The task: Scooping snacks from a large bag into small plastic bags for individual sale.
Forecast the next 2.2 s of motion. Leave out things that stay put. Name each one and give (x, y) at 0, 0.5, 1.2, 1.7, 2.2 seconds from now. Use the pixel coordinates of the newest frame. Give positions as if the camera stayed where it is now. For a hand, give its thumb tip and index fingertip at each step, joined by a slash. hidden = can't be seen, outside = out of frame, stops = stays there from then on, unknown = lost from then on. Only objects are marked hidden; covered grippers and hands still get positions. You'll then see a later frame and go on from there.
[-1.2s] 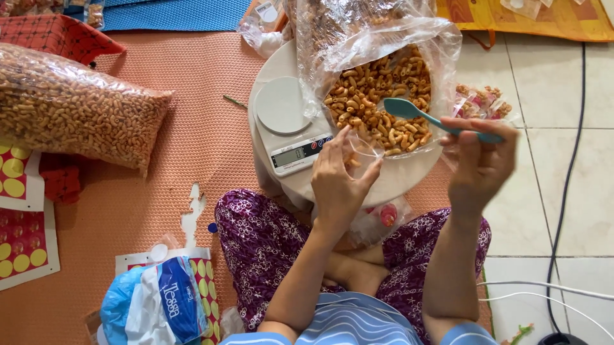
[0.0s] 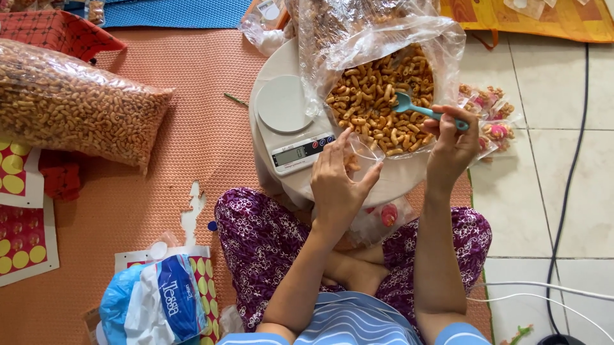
teal plastic spoon: (426, 112) (431, 113) (440, 125) (440, 135) (441, 131)
small clear plastic bag: (361, 157) (363, 156) (369, 149) (370, 145) (373, 142)
spoonful of orange macaroni snacks: hidden (397, 98) (393, 113) (383, 129) hidden
left hand: (382, 167)/(350, 130) (383, 164)/(352, 127) (388, 154)/(356, 121) (390, 151)/(357, 117) (393, 150)/(358, 113)
right hand: (449, 113)/(446, 109) (473, 118)/(478, 111) (488, 129)/(498, 116) (478, 133)/(489, 118) (480, 141)/(496, 124)

